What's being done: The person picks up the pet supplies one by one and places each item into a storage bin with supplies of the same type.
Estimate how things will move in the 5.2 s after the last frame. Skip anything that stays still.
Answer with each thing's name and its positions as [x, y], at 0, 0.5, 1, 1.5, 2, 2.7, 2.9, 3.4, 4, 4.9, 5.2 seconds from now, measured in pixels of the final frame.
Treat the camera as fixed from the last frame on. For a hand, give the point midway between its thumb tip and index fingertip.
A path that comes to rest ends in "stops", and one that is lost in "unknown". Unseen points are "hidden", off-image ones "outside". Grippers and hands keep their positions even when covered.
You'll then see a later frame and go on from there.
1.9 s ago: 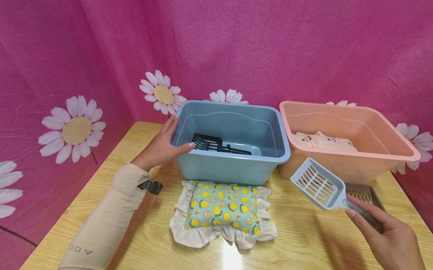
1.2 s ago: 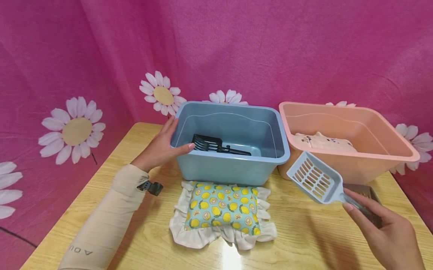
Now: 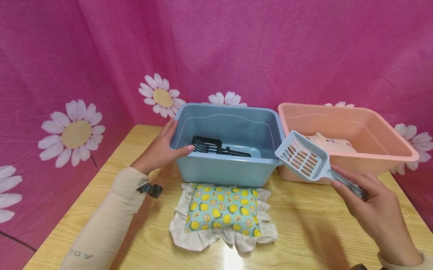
light blue litter scoop: [314, 163] [306, 156] [293, 151] [285, 145] [281, 141] [275, 133] [273, 133] [268, 130] [261, 127] [249, 123] [246, 122]
right hand: [331, 174] [322, 167] [311, 160] [303, 155] [297, 149] [291, 141] [288, 139] [284, 137] [277, 133] [266, 129] [263, 128]

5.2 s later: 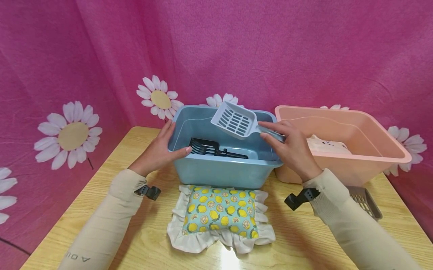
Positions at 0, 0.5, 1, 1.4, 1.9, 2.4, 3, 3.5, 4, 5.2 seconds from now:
light blue litter scoop: [244, 124] [239, 124] [234, 124] [231, 125] [227, 125] [223, 127] [221, 130] [221, 133] [222, 134] [216, 154]
right hand: [261, 130] [256, 131] [252, 130] [250, 131] [247, 131] [245, 131] [243, 133] [244, 135] stops

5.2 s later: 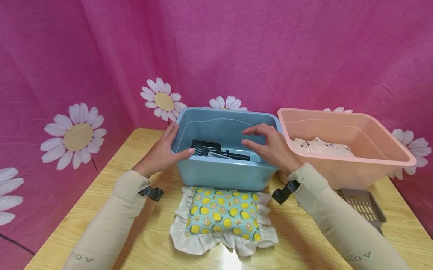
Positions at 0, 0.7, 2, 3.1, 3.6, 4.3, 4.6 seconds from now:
right hand: [244, 139] [245, 136] [263, 133] [284, 135] [299, 138] [319, 147] [326, 151]

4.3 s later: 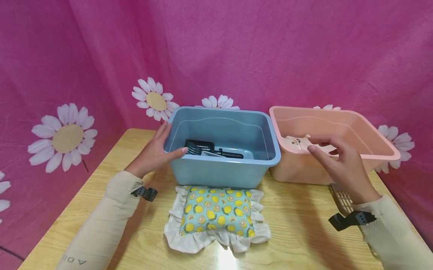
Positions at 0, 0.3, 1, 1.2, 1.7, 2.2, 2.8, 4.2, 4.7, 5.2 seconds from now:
right hand: [308, 144] [315, 148] [322, 156] [324, 158] [330, 163] [339, 166] [346, 173] [365, 194] [368, 202] [370, 208]

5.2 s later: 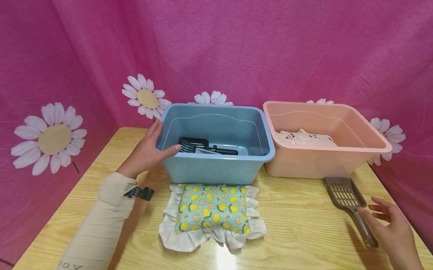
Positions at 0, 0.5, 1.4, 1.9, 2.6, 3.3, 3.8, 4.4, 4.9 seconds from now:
right hand: [362, 201] [365, 203] [361, 208] [358, 211] stops

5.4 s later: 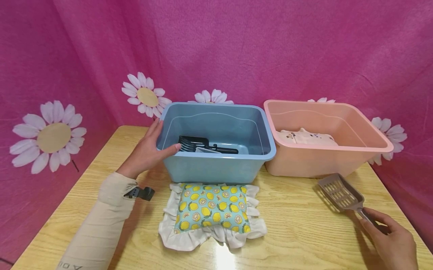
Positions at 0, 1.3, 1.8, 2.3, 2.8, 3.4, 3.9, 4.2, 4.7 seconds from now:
brown litter scoop: [347, 199] [346, 198] [345, 197] [343, 194] [340, 192] [337, 188] [335, 187] [335, 186] [335, 181]
right hand: [359, 208] [360, 209] [360, 207] [360, 204] [356, 202] [353, 199] [354, 198] [352, 198] [353, 192]

